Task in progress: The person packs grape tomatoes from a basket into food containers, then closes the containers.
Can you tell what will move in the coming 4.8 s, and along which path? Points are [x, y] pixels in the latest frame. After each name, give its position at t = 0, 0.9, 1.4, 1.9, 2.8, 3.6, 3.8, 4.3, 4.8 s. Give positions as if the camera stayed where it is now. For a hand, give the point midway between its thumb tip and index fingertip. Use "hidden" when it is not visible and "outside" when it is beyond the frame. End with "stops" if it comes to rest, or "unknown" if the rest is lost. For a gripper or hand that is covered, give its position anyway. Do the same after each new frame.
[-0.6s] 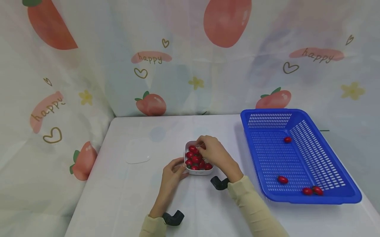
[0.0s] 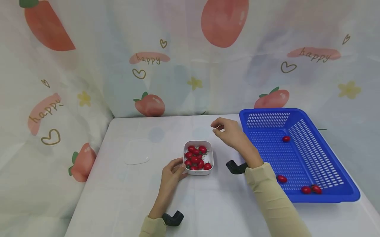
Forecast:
red grape tomato: [286, 139] hidden hidden hidden [284, 135] [271, 123] [269, 123] [257, 126] [244, 126]
right hand: [220, 128] [278, 116] [290, 124] [292, 133] [292, 138] [276, 126] [273, 126] [261, 128] [250, 128]

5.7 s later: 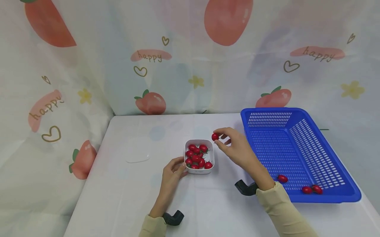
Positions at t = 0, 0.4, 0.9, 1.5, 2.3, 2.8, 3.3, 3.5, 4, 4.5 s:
red grape tomato: [215, 137] [207, 145] [203, 149] [201, 153] stops
right hand: [221, 137] [213, 146] [207, 150] [207, 156] [208, 154] [214, 152] [232, 148] [240, 148] [267, 156] [298, 162]

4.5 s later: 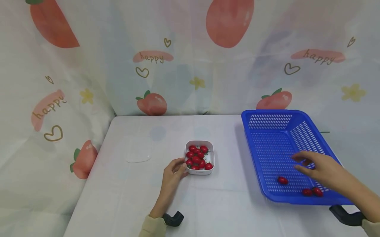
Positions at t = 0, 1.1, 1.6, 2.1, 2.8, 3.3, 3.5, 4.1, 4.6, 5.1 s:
red grape tomato: [317, 192] [317, 192] [317, 192] [310, 187] [301, 182] [285, 173] [277, 167] [251, 153] [224, 148] [210, 146]
red grape tomato: [307, 192] [307, 192] [307, 192] [302, 190] [295, 186] stops

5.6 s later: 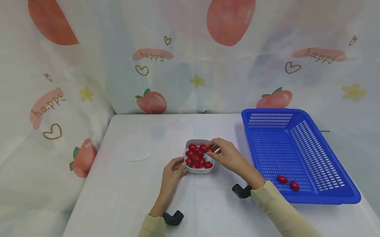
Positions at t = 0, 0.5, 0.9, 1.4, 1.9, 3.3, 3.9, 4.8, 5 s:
red grape tomato: [210, 149] [209, 150] [207, 152] [208, 157] stops
right hand: [213, 151] [211, 149] [211, 152] [212, 152] [217, 152] [266, 159] [283, 170] [286, 179] [286, 180]

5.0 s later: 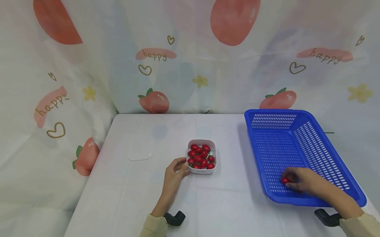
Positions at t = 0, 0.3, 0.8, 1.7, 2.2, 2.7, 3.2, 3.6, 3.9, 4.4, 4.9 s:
red grape tomato: [286, 180] [285, 180] [284, 177] [259, 161] [236, 153] [215, 155] [209, 156] [208, 158] stops
right hand: [289, 182] [289, 182] [287, 178] [265, 162] [242, 154] [222, 155] [215, 157] [214, 159] [213, 160] [215, 160] [218, 160]

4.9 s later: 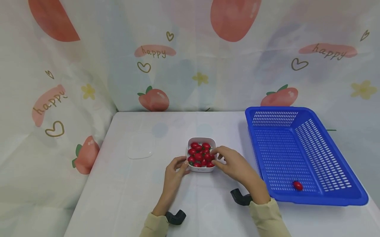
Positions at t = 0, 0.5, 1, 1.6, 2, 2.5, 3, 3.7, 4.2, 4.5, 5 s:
red grape tomato: [297, 186] [297, 186] [297, 186] [297, 186] [297, 186] [297, 186] [296, 186] [295, 189] [296, 190] [296, 188] [293, 178]
right hand: [218, 159] [226, 161] [244, 166] [270, 170] [286, 175] [299, 178] [301, 185] [297, 186] [298, 186] [298, 182] [298, 172]

